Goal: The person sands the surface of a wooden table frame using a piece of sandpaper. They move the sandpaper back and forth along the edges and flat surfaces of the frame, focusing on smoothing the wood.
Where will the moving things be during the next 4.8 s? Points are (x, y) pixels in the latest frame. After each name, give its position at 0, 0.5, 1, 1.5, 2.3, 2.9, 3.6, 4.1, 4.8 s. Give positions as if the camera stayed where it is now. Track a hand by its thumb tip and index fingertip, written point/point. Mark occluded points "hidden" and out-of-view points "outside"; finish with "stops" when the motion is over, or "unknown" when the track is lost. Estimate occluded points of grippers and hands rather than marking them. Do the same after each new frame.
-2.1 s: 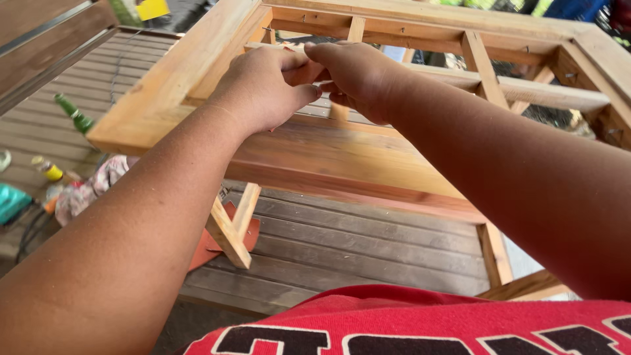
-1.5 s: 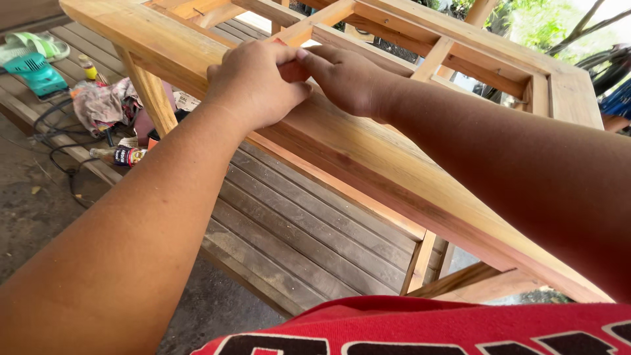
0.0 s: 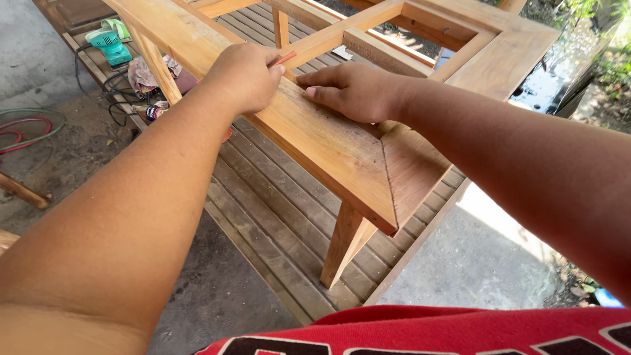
folded orange sandpaper: (283, 60) (304, 50) (321, 42) (333, 24) (380, 17) (400, 14) (429, 8) (413, 19) (437, 17)
left hand: (279, 65)/(280, 63) (297, 58)/(293, 58) (324, 45)/(313, 43) (339, 35)/(330, 33) (384, 24)/(370, 25) (403, 4)/outside (443, 28)/(423, 20) (430, 32)/(407, 26) (454, 25)/(435, 25)
right hand: (306, 93)/(297, 80) (350, 78)/(352, 44) (372, 77)/(356, 38) (375, 55)/(359, 47) (427, 12)/(416, 2) (455, 15)/(438, 4) stops

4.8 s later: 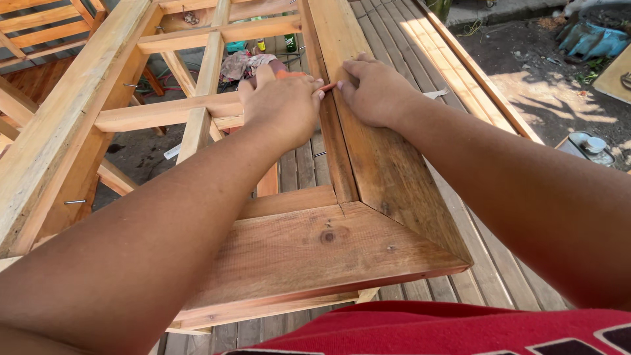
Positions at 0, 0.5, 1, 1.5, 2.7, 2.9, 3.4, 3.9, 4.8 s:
folded orange sandpaper: (301, 81) (310, 65) (308, 47) (309, 109) (315, 133) (303, 78) (318, 132) (320, 140) (389, 112)
left hand: (319, 95)/(320, 89) (305, 74)/(307, 70) (301, 53)/(310, 54) (318, 137)/(331, 119) (329, 164)/(342, 143) (319, 101)/(329, 95) (330, 161)/(342, 144) (345, 166)/(344, 145) (394, 135)/(383, 93)
right hand: (343, 83)/(348, 63) (335, 87)/(339, 67) (354, 68)/(352, 61) (362, 74)/(368, 73) (359, 73)/(373, 54) (359, 79)/(372, 76) (366, 77)/(364, 106) (371, 77)/(364, 102) (385, 62)/(362, 84)

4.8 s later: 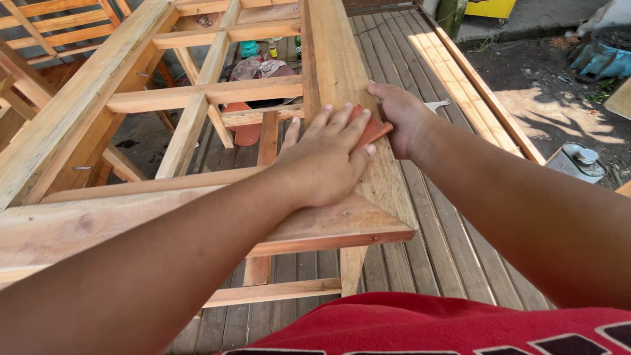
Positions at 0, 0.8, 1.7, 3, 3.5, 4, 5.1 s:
folded orange sandpaper: (367, 126) (341, 62) (317, 118) (326, 146) (316, 127) (328, 171) (313, 140)
left hand: (370, 146)/(363, 109) (319, 24)/(340, 38) (297, 105)/(301, 107) (278, 144)/(276, 133) (288, 151)/(284, 142) (286, 153)/(285, 144) (288, 154)/(282, 149)
right hand: (369, 82)/(350, 101) (367, 43)/(348, 46) (331, 136)/(313, 115) (334, 158)/(321, 135) (328, 133)/(319, 113) (343, 176)/(333, 150) (322, 148)/(312, 126)

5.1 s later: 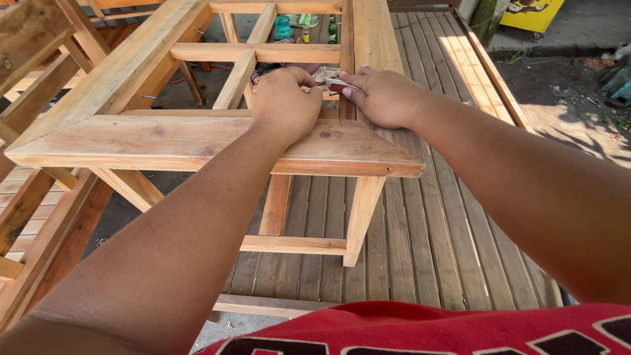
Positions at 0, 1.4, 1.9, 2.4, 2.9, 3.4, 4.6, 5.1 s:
folded orange sandpaper: (338, 86) (322, 104) (325, 97) (325, 98) (324, 98) (324, 93) (358, 87) (369, 72)
left hand: (317, 90)/(313, 87) (263, 83)/(267, 84) (267, 86)/(266, 85) (268, 90)/(267, 89) (267, 90)/(267, 90) (263, 91)/(261, 92) (315, 88)/(315, 80) (328, 96)/(330, 93)
right hand: (345, 92)/(339, 75) (330, 106)/(332, 103) (335, 99)/(343, 104) (336, 102)/(341, 106) (336, 102)/(338, 101) (332, 96)/(329, 92) (362, 95)/(362, 89) (373, 80)/(372, 72)

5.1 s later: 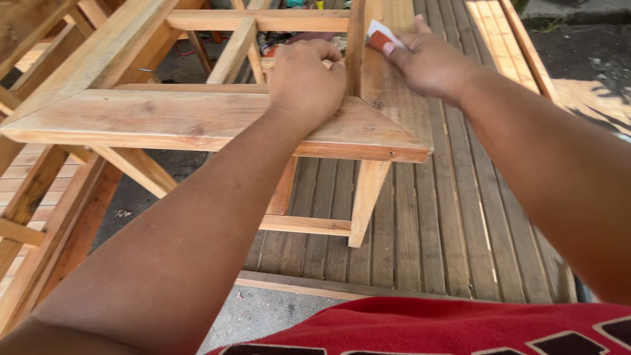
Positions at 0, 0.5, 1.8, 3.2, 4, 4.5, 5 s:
folded orange sandpaper: (382, 38) (370, 36) (360, 18) (384, 24) (306, 6) (317, 38) (320, 13)
left hand: (335, 66)/(338, 63) (321, 70)/(331, 60) (326, 71)/(333, 62) (386, 85)/outside (307, 21)/outside (312, 49)/(320, 30) (312, 23)/(317, 18)
right hand: (386, 47)/(385, 39) (377, 45)/(377, 39) (365, 24)/(367, 14) (385, 2)/(372, 1) outside (346, 23)/(364, 1) (344, 16)/outside

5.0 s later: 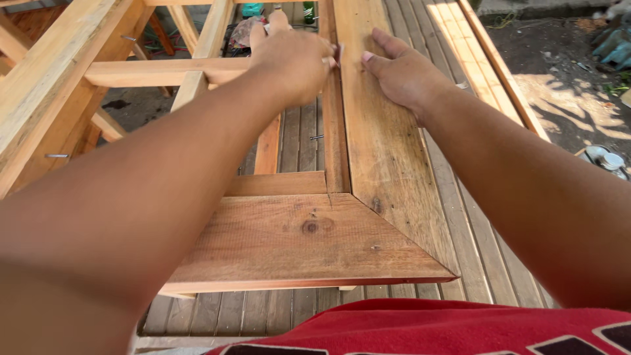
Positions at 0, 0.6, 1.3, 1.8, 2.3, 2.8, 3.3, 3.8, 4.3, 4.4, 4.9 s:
folded orange sandpaper: (337, 54) (356, 33) (371, 86) (375, 103) (375, 125) (378, 135) (370, 65) outside outside (357, 2) (369, 15)
left hand: (329, 66)/(332, 58) (349, 50)/(349, 46) (362, 103)/(353, 101) (362, 124)/(354, 116) (369, 146)/(364, 132) (361, 157)/(348, 153) (364, 79)/(353, 76) (355, 12)/(346, 13) (338, 9)/(339, 7) (349, 18)/(342, 15) (358, 31)/(350, 31)
right hand: (365, 58)/(377, 32) (388, 56)/(399, 31) (395, 47)/(408, 23) (395, 46)/(411, 20) (397, 45)/(413, 20) (393, 45)/(410, 20) (394, 47)/(409, 22) (399, 43)/(412, 16) (398, 44)/(409, 18) (396, 42)/(407, 16) (401, 44)/(414, 18)

